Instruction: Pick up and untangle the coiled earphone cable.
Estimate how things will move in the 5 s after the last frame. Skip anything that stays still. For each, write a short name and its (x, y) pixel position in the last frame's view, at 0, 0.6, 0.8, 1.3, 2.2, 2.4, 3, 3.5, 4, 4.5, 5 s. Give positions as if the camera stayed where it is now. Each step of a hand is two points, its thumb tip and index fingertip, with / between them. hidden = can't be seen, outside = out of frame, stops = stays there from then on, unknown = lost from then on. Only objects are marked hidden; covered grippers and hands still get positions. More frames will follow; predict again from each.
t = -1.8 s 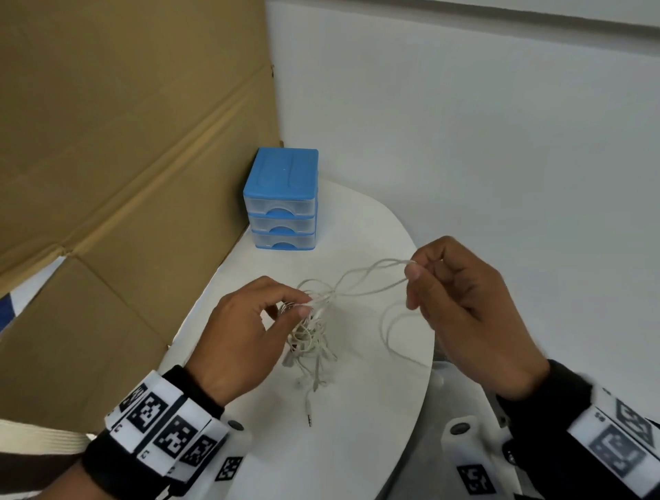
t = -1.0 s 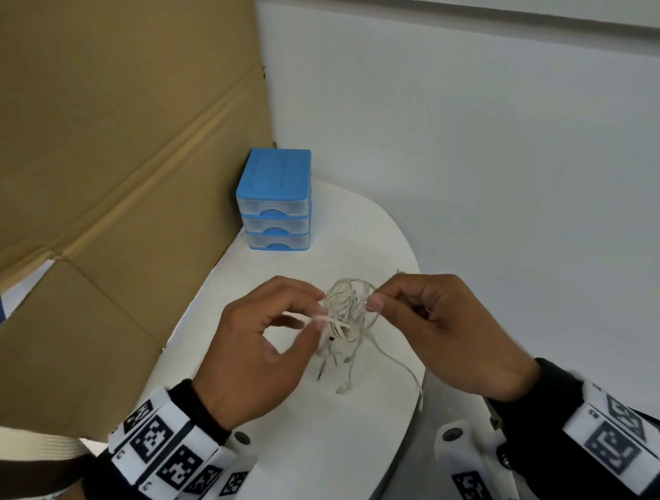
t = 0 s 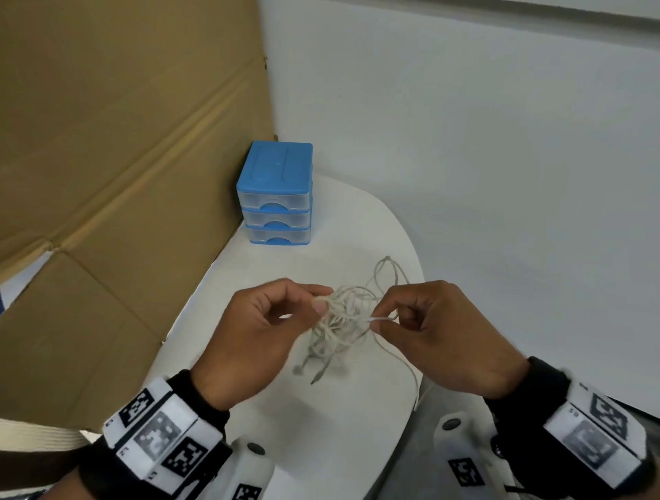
tangled white earphone cables: (342, 323) (353, 339) (346, 347) (299, 316) (321, 316) (324, 321) (338, 327) (336, 319) (348, 330) (364, 329) (375, 318)
left hand: (321, 306)/(321, 315) (365, 329)/(344, 304) (345, 349)/(347, 330) (302, 316)/(303, 314) (316, 313)/(318, 308) (327, 322)/(327, 314) (356, 344)/(340, 300) (320, 306)/(333, 296) (329, 303)/(343, 297) (326, 299)/(344, 290) (363, 361)/(370, 322)
right hand: (373, 319)/(381, 333) (357, 324)/(356, 330) (369, 313)/(364, 282) (449, 240)/(446, 253) (355, 325)/(355, 315) (354, 319)/(345, 320) (358, 320)/(354, 330) (360, 313)/(354, 310) (370, 305)/(374, 321) (378, 307)/(392, 334) (381, 292)/(364, 296)

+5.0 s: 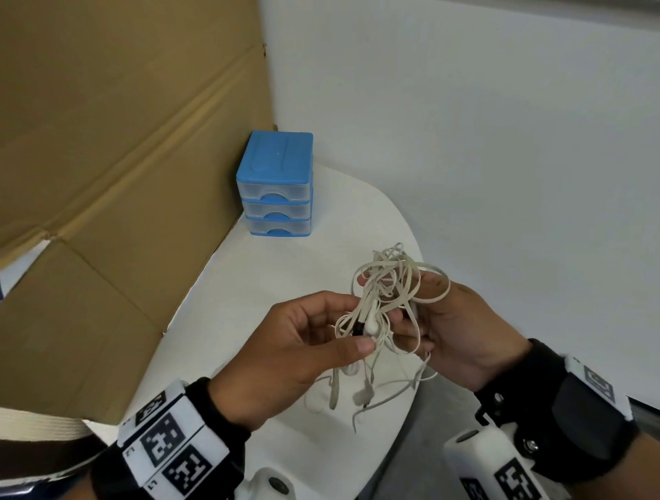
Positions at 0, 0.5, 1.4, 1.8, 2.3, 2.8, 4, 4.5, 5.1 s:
tangled white earphone cables: (377, 307) (375, 301) (368, 303) (362, 311) (367, 308) (374, 294) (375, 285) (375, 305) (362, 301)
left hand: (365, 351)/(372, 312) (350, 319)/(365, 301) (352, 317)/(345, 309) (333, 305)/(333, 320) (342, 289)/(349, 308) (340, 317)/(349, 323) (338, 296)/(340, 287) (367, 335)/(356, 328) (337, 297)/(371, 306)
right hand: (384, 281)/(366, 285) (391, 287)/(370, 287) (367, 296)/(368, 304) (373, 305)/(365, 315) (370, 299)/(353, 304) (414, 264)/(381, 261) (404, 259)/(377, 259) (390, 272)/(381, 283) (396, 260)/(409, 271)

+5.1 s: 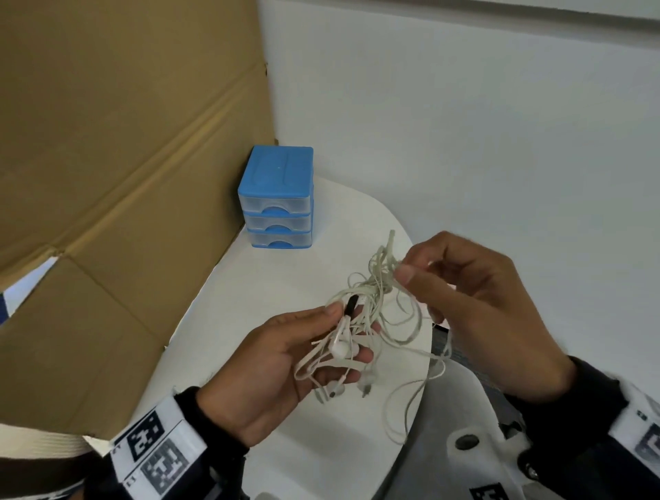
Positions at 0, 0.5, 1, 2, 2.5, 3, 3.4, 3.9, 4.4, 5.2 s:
tangled white earphone cables: (363, 314) (349, 321) (342, 308) (322, 300) (335, 288) (348, 291) (353, 297) (351, 307) (351, 295) (354, 295)
left hand: (338, 311)/(372, 319) (334, 301)/(366, 305) (323, 294)/(346, 284) (306, 280)/(325, 272) (327, 298)/(338, 269) (356, 335)/(353, 279) (374, 348)/(370, 271) (347, 314)/(341, 296) (352, 325)/(343, 293) (341, 298)/(346, 305)
right hand: (396, 274)/(409, 285) (363, 335)/(372, 321) (376, 312)/(364, 305) (359, 312)/(374, 289) (356, 323)/(352, 332) (375, 298)/(368, 304) (366, 317)/(357, 324) (360, 316)/(356, 324) (349, 321)/(340, 337) (364, 312)/(363, 327)

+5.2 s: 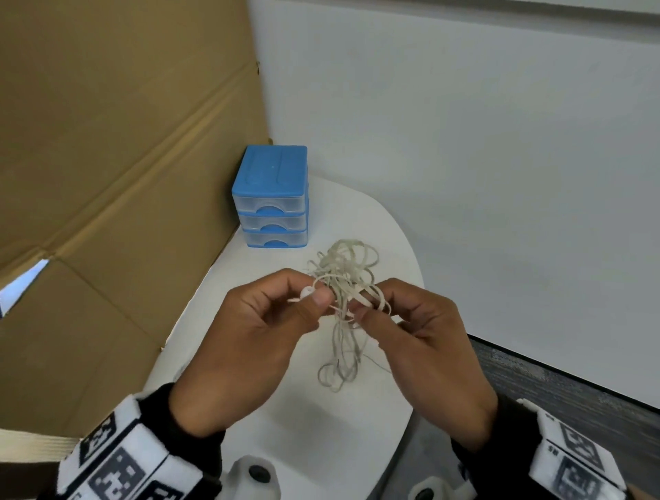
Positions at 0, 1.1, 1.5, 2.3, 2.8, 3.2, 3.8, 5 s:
tangled white earphone cables: (345, 292) (339, 321) (344, 321) (334, 361) (323, 351) (343, 364) (348, 364) (320, 358)
left hand: (331, 295)/(337, 302) (331, 304)/(353, 296) (313, 279)/(340, 294) (344, 345)/(347, 344) (329, 315)/(326, 313) (347, 322)/(362, 322) (347, 329)/(357, 345) (349, 319)/(338, 339)
right hand: (356, 308)/(355, 323) (330, 335)/(327, 318) (350, 315)/(362, 343) (392, 303)/(400, 329) (375, 292)/(368, 322) (369, 282)/(377, 317) (376, 282)/(381, 306) (356, 337)/(358, 341)

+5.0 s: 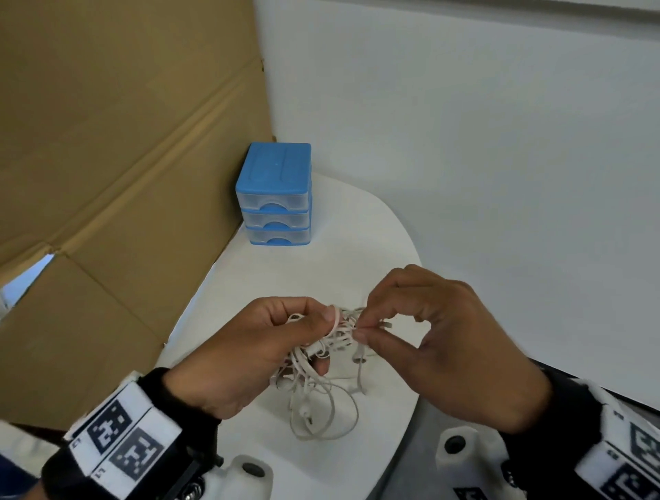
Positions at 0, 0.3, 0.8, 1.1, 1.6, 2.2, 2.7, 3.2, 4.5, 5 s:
tangled white earphone cables: (322, 356) (318, 350) (325, 318) (320, 326) (325, 318) (323, 318) (324, 309) (321, 314) (334, 341) (354, 355)
left hand: (351, 318)/(340, 338) (310, 334)/(337, 340) (319, 290)/(323, 310) (322, 295)/(324, 309) (314, 288)/(318, 299) (317, 292)/(319, 309) (317, 288)/(316, 292) (315, 289)/(321, 278) (337, 311)/(345, 311) (361, 348)/(357, 321)
right hand: (358, 335)/(360, 340) (376, 299)/(386, 304) (373, 297)/(373, 304) (354, 326)/(347, 332) (364, 319)/(386, 332) (420, 257)/(417, 294) (348, 324)/(344, 341) (379, 297)/(379, 302) (378, 311)/(358, 313) (367, 325)/(370, 307)

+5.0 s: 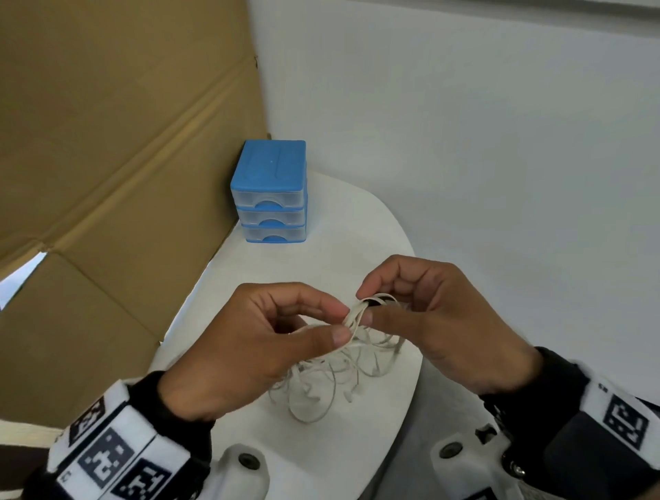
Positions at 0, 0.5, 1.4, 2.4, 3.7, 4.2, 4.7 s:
tangled white earphone cables: (345, 348) (332, 332) (342, 328) (350, 336) (322, 351) (315, 345) (314, 338)
left hand: (352, 341)/(349, 315) (334, 301)/(337, 290) (348, 345)/(344, 296) (339, 320)/(332, 327) (326, 323)/(324, 326) (324, 314)/(324, 313) (314, 305)/(311, 312)
right hand: (358, 319)/(361, 301) (350, 331)/(340, 285) (366, 312)/(360, 286) (360, 302)/(354, 294) (352, 305)/(359, 318) (385, 279)/(392, 293) (384, 263)/(397, 299)

